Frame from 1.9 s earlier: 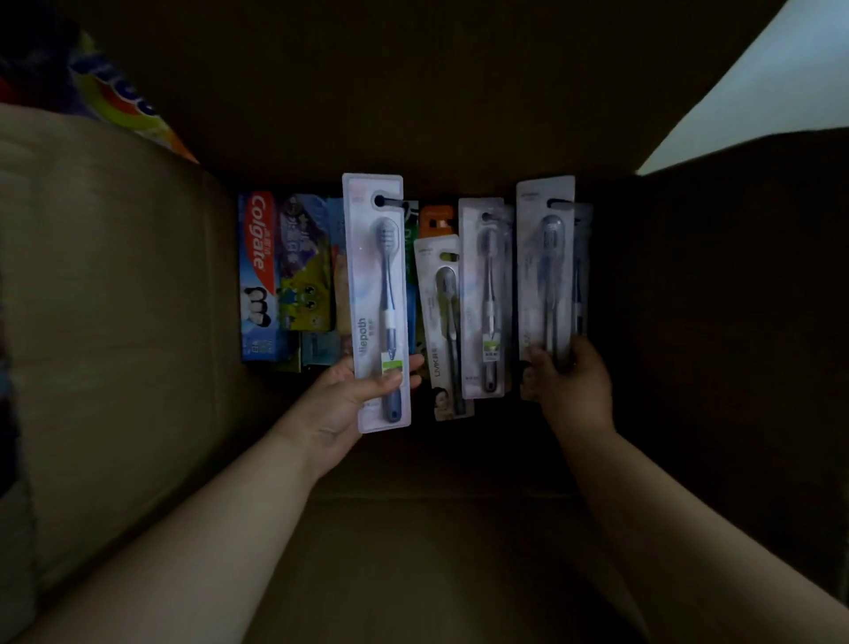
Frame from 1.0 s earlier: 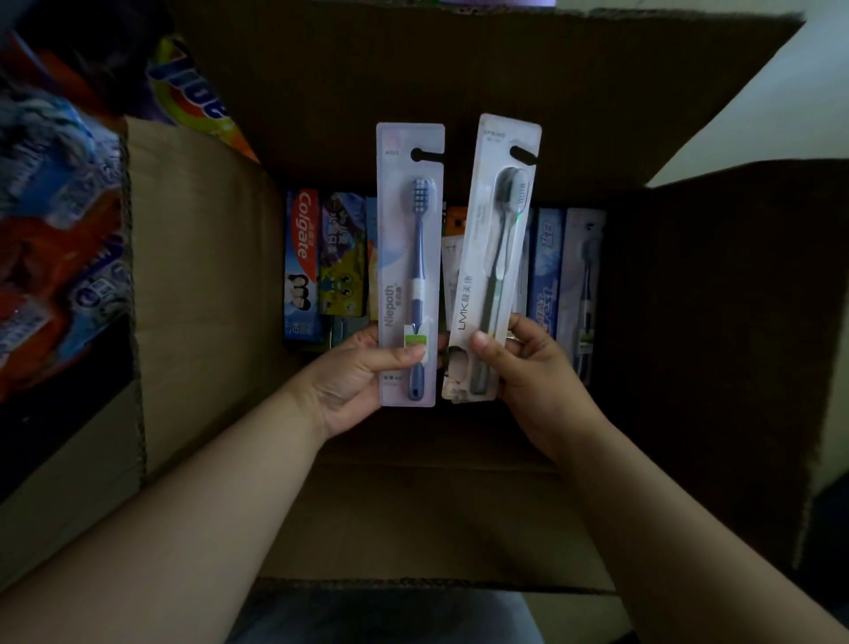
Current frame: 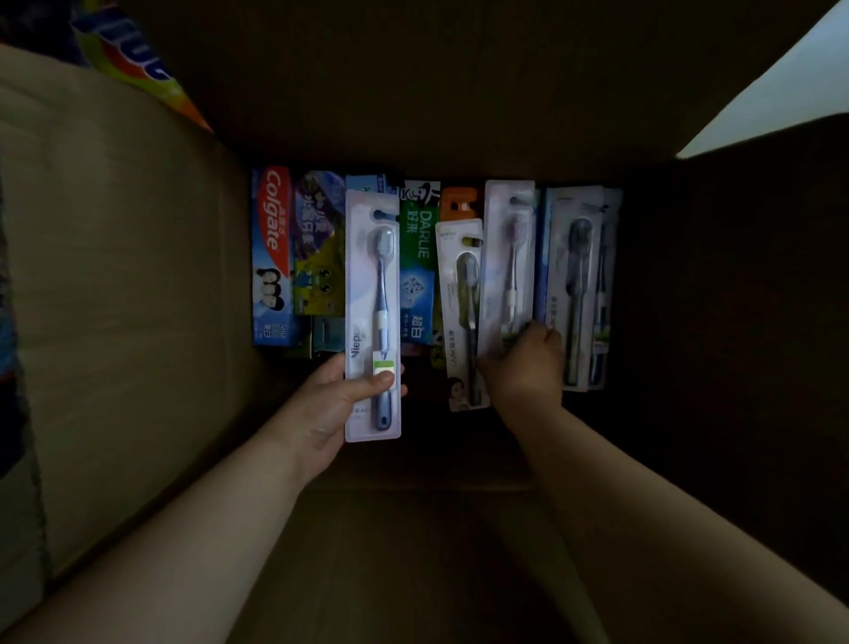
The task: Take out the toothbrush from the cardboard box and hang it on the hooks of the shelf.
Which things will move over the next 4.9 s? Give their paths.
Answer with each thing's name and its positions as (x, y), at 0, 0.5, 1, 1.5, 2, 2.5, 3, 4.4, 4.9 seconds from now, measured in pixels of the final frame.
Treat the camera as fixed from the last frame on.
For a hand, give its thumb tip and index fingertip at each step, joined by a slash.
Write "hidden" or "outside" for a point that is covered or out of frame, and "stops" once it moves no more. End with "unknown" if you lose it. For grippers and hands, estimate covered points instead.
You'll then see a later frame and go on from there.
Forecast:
blue Niepoth toothbrush pack: (373, 316) (371, 322) (370, 325) (364, 321) (394, 311) (354, 295) (346, 298) (282, 288) (195, 346)
purple Niepoth toothbrush pack: (508, 276) (594, 288) (610, 275) stops
gray-blue LMK toothbrush pack: (463, 315) (463, 315) (463, 315) (464, 310) (452, 321) (392, 324) (386, 324) (376, 332) (426, 438)
gray-green LMK toothbrush pack: hidden (515, 287) (515, 284) (517, 280) (517, 280) (517, 280) (500, 292) (472, 360) hidden
left hand: (393, 377)/(393, 349) (392, 382)/(393, 351) (392, 387)/(392, 359) (382, 386)/(384, 359) (411, 361)/(414, 337) (389, 380)/(380, 341) (381, 380)/(373, 342) (377, 446)/(377, 380) outside/(411, 506)
right hand: (486, 351)/(527, 326) (577, 363)/(599, 354) (509, 353)/(533, 324) (450, 328)/(484, 324) (441, 333)/(439, 332) (512, 321)/(531, 302) (489, 341)/(516, 330) (457, 451)/(431, 422) unknown

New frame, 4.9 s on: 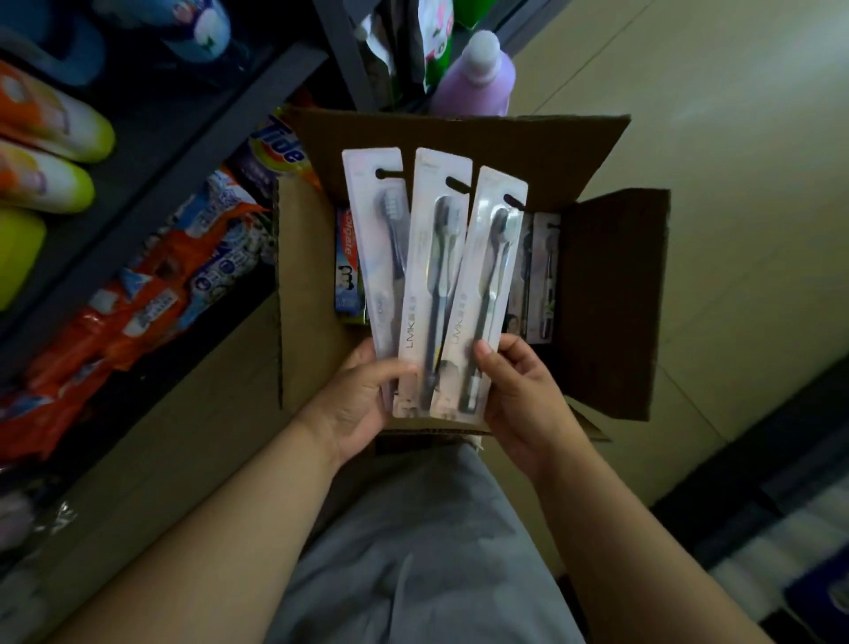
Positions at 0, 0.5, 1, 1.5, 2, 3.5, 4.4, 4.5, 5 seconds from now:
blue Niepoth toothbrush pack: (381, 272) (392, 188) (381, 183) (381, 184) (403, 196) (429, 279) (453, 274) stops
gray-blue LMK toothbrush pack: (431, 283) (465, 203) (442, 189) (447, 188) (463, 209) (484, 313) (447, 305) (441, 305) (436, 287)
gray-green LMK toothbrush pack: (479, 295) (530, 203) (502, 189) (506, 186) (512, 210) (507, 317) (468, 304) (462, 302) (458, 300)
left hand: (421, 370)/(428, 325) (430, 333)/(430, 287) (422, 297)/(420, 260) (421, 296)/(421, 261) (442, 311)/(428, 275) (432, 326)/(424, 300) (466, 341)/(461, 321) (460, 342)/(457, 319) (450, 345)/(443, 325)
right hand: (475, 350)/(467, 339) (508, 308)/(496, 282) (499, 277)/(482, 254) (500, 270)/(476, 247) (504, 284)/(484, 268) (491, 343)/(488, 333) (461, 331)/(462, 321) (467, 331)/(468, 323) (521, 330)/(533, 315)

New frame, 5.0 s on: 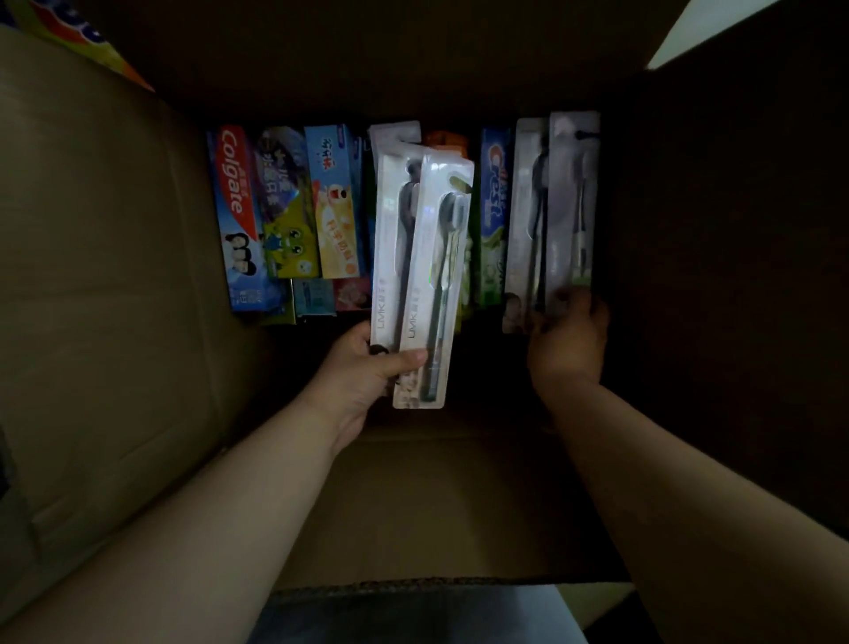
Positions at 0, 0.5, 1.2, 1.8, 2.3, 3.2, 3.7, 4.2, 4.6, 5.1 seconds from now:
gray-green LMK toothbrush pack: (527, 226) (527, 226) (516, 220) (542, 244) hidden hidden hidden hidden hidden hidden
purple Niepoth toothbrush pack: (572, 219) (549, 213) (463, 231) (463, 231) hidden hidden hidden hidden hidden hidden
gray-blue LMK toothbrush pack: (393, 259) (349, 248) (329, 248) (279, 257) hidden hidden hidden hidden hidden hidden
gray-green LMK toothbrush pack: (434, 279) (397, 268) (378, 263) (331, 276) hidden hidden hidden hidden hidden hidden
left hand: (427, 359)/(413, 322) (398, 348)/(388, 314) (380, 341)/(373, 308) (348, 377)/(337, 329) unknown
right hand: (544, 318)/(563, 291) (524, 313)/(554, 288) (511, 293)/(560, 269) (510, 329)/(517, 325) unknown

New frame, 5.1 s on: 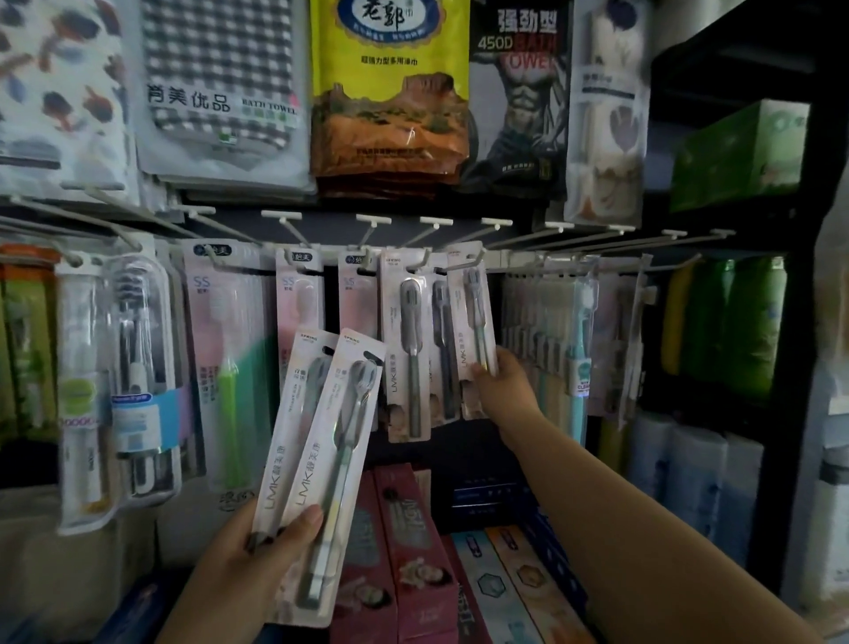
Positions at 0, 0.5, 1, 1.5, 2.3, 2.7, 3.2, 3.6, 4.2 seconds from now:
gray-blue LMK toothbrush pack: (289, 445) (268, 442) (324, 432) (361, 438) (386, 444) (403, 449) (491, 354) (474, 339) (477, 338)
gray-green LMK toothbrush pack: (329, 478) (304, 477) (365, 467) (494, 384) (475, 336) (473, 340) hidden hidden hidden
left hand: (325, 507)/(323, 491) (298, 515)/(298, 502) (365, 505)/(357, 485) (371, 471)/(383, 470) (390, 475)/(404, 473) (389, 470)/(410, 476) (400, 500)/(414, 510) (402, 510)/(415, 517) (403, 509)/(416, 516)
right hand: (474, 363)/(482, 347) (479, 370)/(490, 357) (432, 426)/(432, 427) (496, 397)/(496, 391) (482, 374)/(502, 357) (397, 452)/(391, 453) (490, 361)/(500, 345) (478, 346)/(492, 332) (487, 368)/(494, 351)

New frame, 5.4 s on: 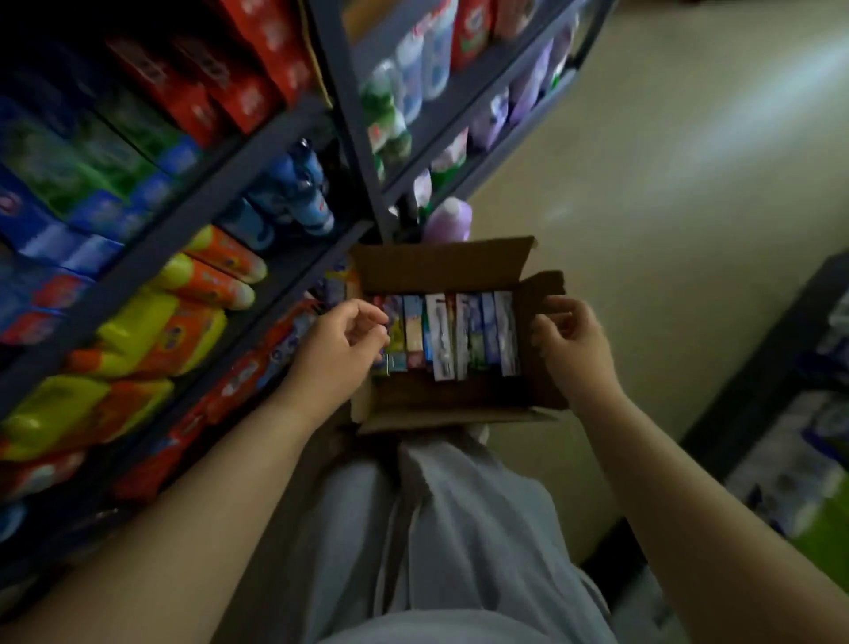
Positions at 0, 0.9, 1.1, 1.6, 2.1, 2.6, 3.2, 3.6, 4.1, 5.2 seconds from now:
blue Niepoth toothbrush pack: (440, 336) (440, 336) (440, 336) (442, 333) (440, 335) (443, 329) (412, 284) (321, 235) outside hidden
purple Niepoth toothbrush pack: (462, 336) (462, 336) (462, 336) (462, 336) (462, 330) (457, 332) (442, 279) (378, 234) (37, 46) hidden
blue Niepoth toothbrush pack: (505, 333) (505, 333) (505, 333) (496, 331) (474, 332) (470, 329) (464, 272) (413, 221) outside hidden
left hand: (381, 325)/(389, 325) (457, 366)/(421, 361) (469, 365)/(426, 364) (457, 364)/(447, 362) (452, 369)/(448, 365) (455, 362)/(454, 356) (444, 338)/(433, 321) (414, 334)/(381, 299) (160, 344)/(79, 279) unknown
right hand: (537, 313)/(543, 299) (493, 369)/(498, 374) (508, 369)/(500, 379) (489, 368)/(497, 365) (458, 366)/(459, 366) (464, 363)/(464, 362) (458, 338)/(458, 325) (428, 340)/(423, 307) (282, 270)/(275, 245) unknown

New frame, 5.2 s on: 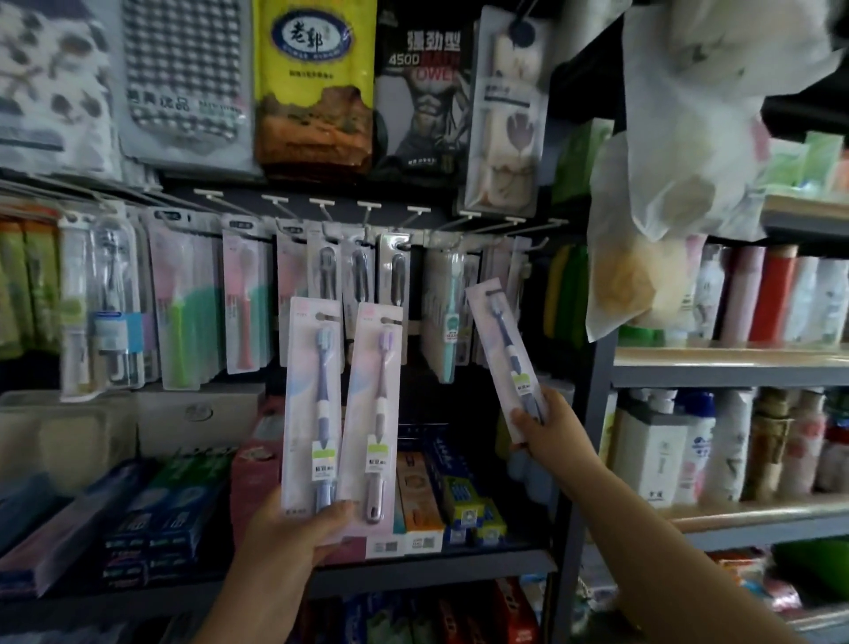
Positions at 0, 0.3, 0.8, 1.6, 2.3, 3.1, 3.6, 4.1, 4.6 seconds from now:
blue Niepoth toothbrush pack: (312, 409) (325, 394) (324, 358) (349, 369) (339, 382) (356, 378) (365, 376) (483, 330) (485, 328)
purple Niepoth toothbrush pack: (370, 418) (384, 402) (378, 366) (398, 372) (487, 325) (479, 307) (465, 307) hidden hidden
blue Niepoth toothbrush pack: (508, 361) (495, 321) (481, 304) (468, 305) hidden hidden hidden hidden hidden
left hand: (351, 505)/(341, 480) (378, 486)/(360, 454) (387, 444)/(348, 405) (400, 452)/(384, 419) (393, 452)/(365, 427) unknown
right hand: (517, 405)/(525, 391) (506, 360)/(513, 343) (478, 346)/(485, 337) (415, 411)/(417, 406) (501, 355)/(508, 338) (479, 345)/(487, 336) (386, 397)/(391, 378) (494, 345)/(507, 320) (496, 334)/(501, 319)

